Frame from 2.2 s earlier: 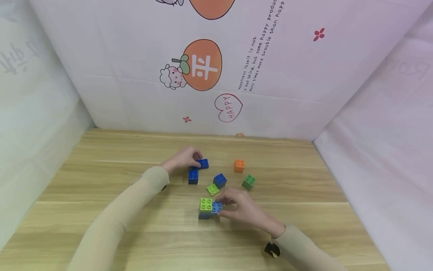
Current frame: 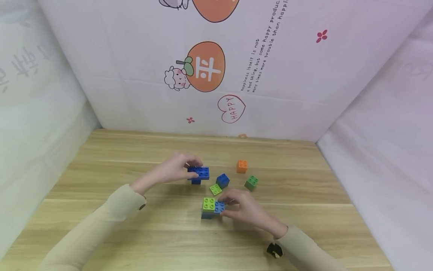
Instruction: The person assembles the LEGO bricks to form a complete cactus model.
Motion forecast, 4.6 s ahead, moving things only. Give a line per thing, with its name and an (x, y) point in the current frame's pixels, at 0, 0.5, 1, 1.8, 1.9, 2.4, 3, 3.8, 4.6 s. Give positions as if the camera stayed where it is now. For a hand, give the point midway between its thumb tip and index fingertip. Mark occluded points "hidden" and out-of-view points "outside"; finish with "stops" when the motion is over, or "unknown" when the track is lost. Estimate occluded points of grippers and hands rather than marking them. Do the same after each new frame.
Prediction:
long blue 2x4 brick: (199, 173) (201, 184) (200, 192) (204, 200) stops
left hand: (205, 171) (206, 183) (206, 192) (209, 199) (210, 200) (212, 201) (212, 202) (211, 202) (192, 185)
right hand: (223, 207) (223, 207) (223, 207) (223, 207) (223, 207) (223, 208) (223, 207) (215, 202) (214, 202)

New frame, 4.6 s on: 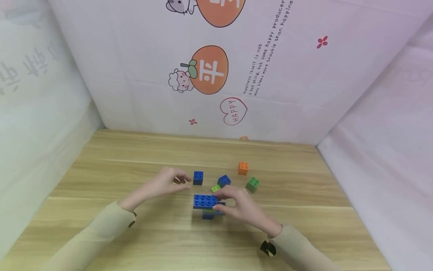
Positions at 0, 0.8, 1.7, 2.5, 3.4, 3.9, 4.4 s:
left hand: (195, 185) (197, 183) (199, 175) stops

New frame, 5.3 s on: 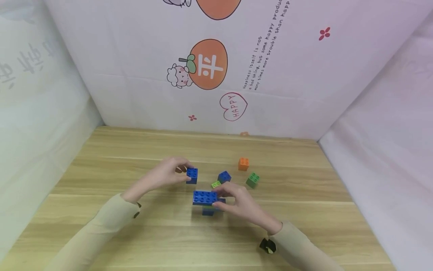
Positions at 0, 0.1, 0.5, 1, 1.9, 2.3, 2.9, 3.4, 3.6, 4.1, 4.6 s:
blue 2x2 brick: (192, 175) (192, 175) (192, 177) (193, 182) (194, 191) stops
left hand: (196, 175) (195, 174) (196, 176) (196, 180) (198, 190) stops

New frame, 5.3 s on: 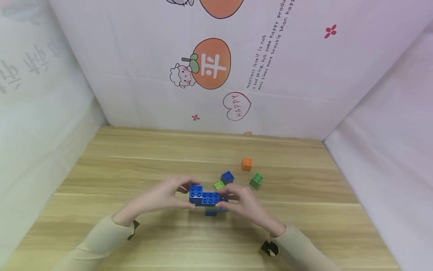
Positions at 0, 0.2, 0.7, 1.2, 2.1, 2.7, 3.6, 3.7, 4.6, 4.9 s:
left hand: (203, 195) (204, 196) (207, 200) (208, 202) (207, 201) (205, 200) (207, 201) (207, 202) stops
right hand: (220, 200) (220, 200) (220, 200) (220, 200) (231, 190) (230, 192) (225, 189) (224, 189) (227, 190) (230, 191)

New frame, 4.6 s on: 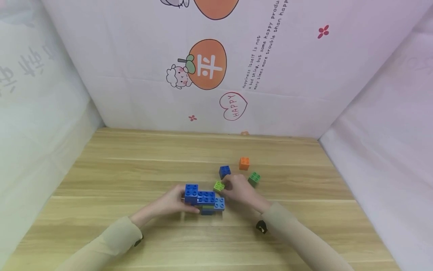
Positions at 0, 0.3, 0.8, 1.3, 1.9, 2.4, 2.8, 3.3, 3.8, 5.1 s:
flat lime green 2x2 brick: (219, 187) (221, 188) (224, 193) (226, 194) (226, 200) (225, 202) stops
right hand: (224, 189) (227, 191) (231, 194) (233, 197) (231, 200) (231, 203) stops

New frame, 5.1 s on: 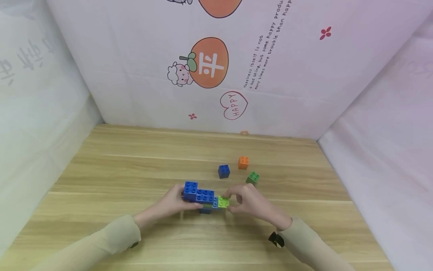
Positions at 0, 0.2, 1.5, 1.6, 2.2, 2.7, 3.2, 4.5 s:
green 2x2 brick: (252, 178) (252, 178) (252, 178) (252, 178) (253, 179) (253, 179) (253, 178) (242, 184)
right hand: (229, 203) (229, 203) (241, 188) (245, 186) (256, 177) (258, 177) (258, 178) (246, 184)

